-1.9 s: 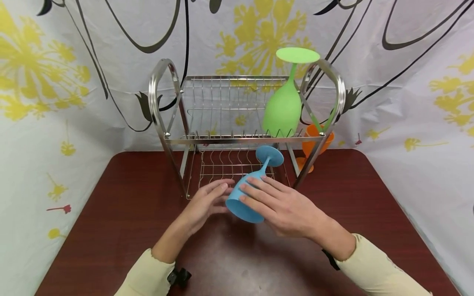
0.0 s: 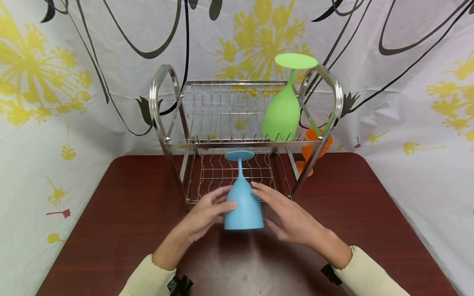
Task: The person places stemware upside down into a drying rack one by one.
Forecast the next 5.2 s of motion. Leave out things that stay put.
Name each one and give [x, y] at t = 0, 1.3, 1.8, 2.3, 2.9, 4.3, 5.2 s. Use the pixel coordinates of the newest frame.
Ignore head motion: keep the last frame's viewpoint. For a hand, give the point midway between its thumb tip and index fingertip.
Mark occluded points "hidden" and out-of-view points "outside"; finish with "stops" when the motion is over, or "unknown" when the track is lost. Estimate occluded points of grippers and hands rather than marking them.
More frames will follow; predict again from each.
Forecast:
blue plastic goblet: [243, 201] [248, 206] [254, 200] [256, 186] [262, 152] [249, 93] [242, 105]
left hand: [240, 195] [250, 203] [223, 190] [197, 179] [178, 174] [178, 168] [179, 169]
right hand: [263, 206] [256, 206] [263, 200] [267, 189] [274, 159] [257, 96] [250, 105]

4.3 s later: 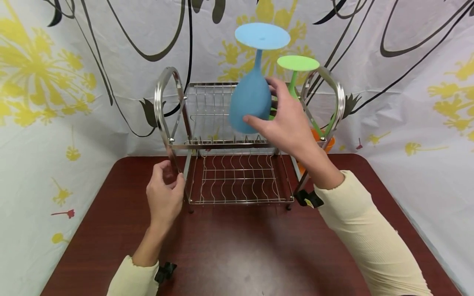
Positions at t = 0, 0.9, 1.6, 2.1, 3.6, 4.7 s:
blue plastic goblet: [252, 95] [245, 106] [245, 110] [247, 110] stops
right hand: [259, 98] [253, 106] [253, 112] [254, 112] [267, 102] [302, 118]

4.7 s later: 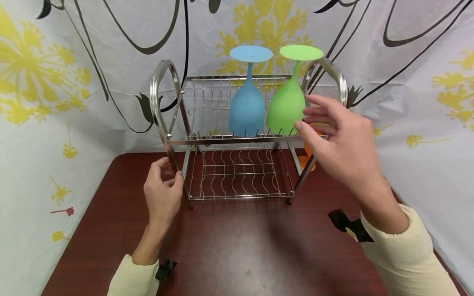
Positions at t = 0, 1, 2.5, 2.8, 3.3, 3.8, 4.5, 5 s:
right hand: [304, 111] [338, 125] [334, 136] [333, 137] [335, 135] [332, 137] [325, 137] [326, 137]

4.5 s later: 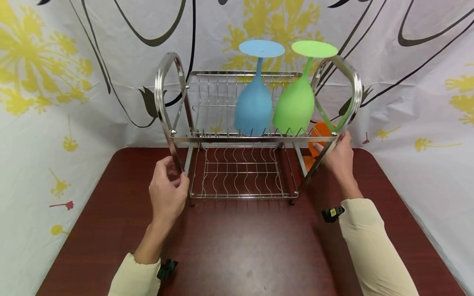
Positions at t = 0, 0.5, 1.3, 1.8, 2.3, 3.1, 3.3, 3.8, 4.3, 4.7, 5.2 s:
orange plastic goblet: [320, 141] [321, 141] [326, 146] [331, 155] [343, 161] [348, 172] [346, 176] [332, 184] [312, 186] [300, 187] [288, 193]
right hand: [332, 138] [334, 138] [340, 139] [343, 148] [357, 158] [369, 170] [366, 174] [352, 180] [331, 183] [318, 186] [304, 192]

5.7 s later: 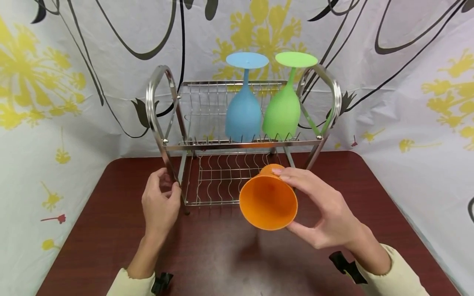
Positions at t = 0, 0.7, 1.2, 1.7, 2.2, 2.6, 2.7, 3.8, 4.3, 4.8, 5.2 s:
orange plastic goblet: [269, 198] [257, 201] [251, 205] [242, 213] [240, 219] [241, 223] [241, 225] [219, 191] [195, 162] [187, 131] [194, 112]
left hand: [176, 177] [172, 179] [222, 188] [237, 194] [240, 204] [240, 207] [240, 208] [215, 193] [195, 168] [188, 133] [195, 114]
right hand: [285, 200] [273, 212] [261, 223] [252, 240] [248, 244] [250, 243] [252, 243] [289, 194] [312, 169] [321, 162] [315, 158]

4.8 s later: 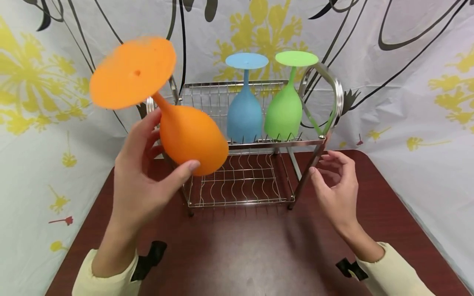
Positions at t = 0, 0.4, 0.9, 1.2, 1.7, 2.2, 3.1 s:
orange plastic goblet: [187, 133] [193, 114] [196, 101] [203, 99] [204, 103] [207, 108] [208, 111]
left hand: [187, 135] [194, 116] [202, 99] [208, 98] [206, 99] [209, 105] [209, 103]
right hand: [324, 161] [318, 158] [315, 158] stops

